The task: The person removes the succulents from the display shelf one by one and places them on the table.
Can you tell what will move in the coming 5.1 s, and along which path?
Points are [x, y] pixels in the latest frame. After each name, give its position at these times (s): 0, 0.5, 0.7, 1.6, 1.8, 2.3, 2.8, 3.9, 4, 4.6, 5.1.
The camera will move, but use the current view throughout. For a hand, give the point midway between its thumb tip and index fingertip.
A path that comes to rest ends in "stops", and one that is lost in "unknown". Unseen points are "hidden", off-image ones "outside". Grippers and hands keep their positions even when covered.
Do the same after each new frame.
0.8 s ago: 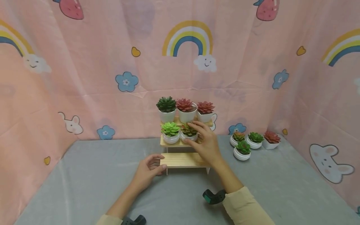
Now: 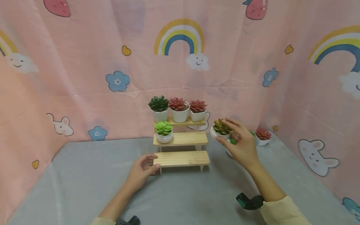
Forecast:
olive-brown succulent in a round white pot: [220, 129] [247, 134] [251, 136] [253, 146] [253, 147] stops
right hand: [224, 129] [249, 132] [254, 135] [255, 143] [255, 144] [254, 146] [251, 136] [178, 130] [173, 131] [166, 131] [167, 131]

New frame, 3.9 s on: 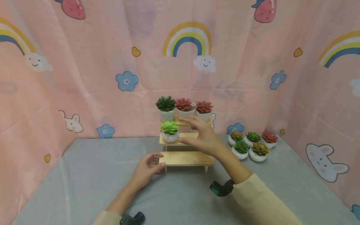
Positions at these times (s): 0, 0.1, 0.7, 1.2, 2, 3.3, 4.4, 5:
bright green succulent in a round white pot: [170, 131] [170, 131] [169, 131] [169, 132] [216, 131] [281, 138] [278, 154] [280, 155]
right hand: [184, 129] [179, 130] [172, 130] [173, 131] [219, 131] [283, 136] [279, 152] [270, 125]

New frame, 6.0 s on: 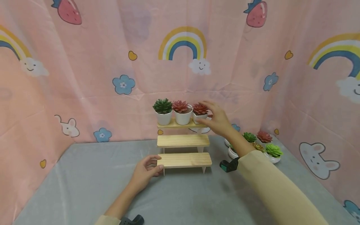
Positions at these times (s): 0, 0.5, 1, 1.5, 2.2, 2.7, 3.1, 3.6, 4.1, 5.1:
red succulent in an angular white pot: [200, 112] [197, 111] [197, 112] [212, 112] [244, 143] [245, 158] [243, 162] stops
right hand: [202, 111] [204, 110] [201, 109] [215, 110] [246, 141] [248, 156] [246, 161] [247, 159] [252, 145] [189, 109]

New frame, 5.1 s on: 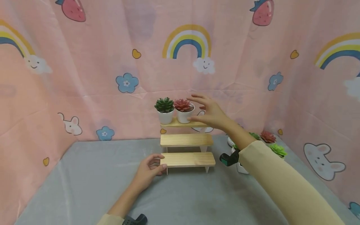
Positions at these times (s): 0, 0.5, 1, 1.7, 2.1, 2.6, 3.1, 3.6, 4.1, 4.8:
red succulent in a tall round white pot: [184, 111] [183, 111] [184, 111] [208, 111] [237, 121] [260, 141] [274, 152] [274, 160] [268, 167] [267, 169]
right hand: [193, 109] [186, 110] [188, 109] [212, 109] [240, 119] [267, 141] [281, 153] [280, 159] [271, 165] [273, 164]

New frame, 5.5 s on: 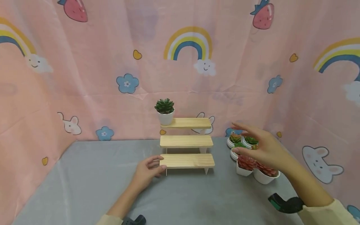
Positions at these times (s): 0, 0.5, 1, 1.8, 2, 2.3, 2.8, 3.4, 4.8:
dark green succulent in a tall white pot: [165, 111] [165, 111] [165, 111] [167, 112] [173, 110] [185, 111] [232, 119] [287, 136] [296, 166]
right hand: [236, 137] [188, 109] [168, 106] [171, 108] [177, 107] [192, 108] [239, 118] [293, 135] [303, 161]

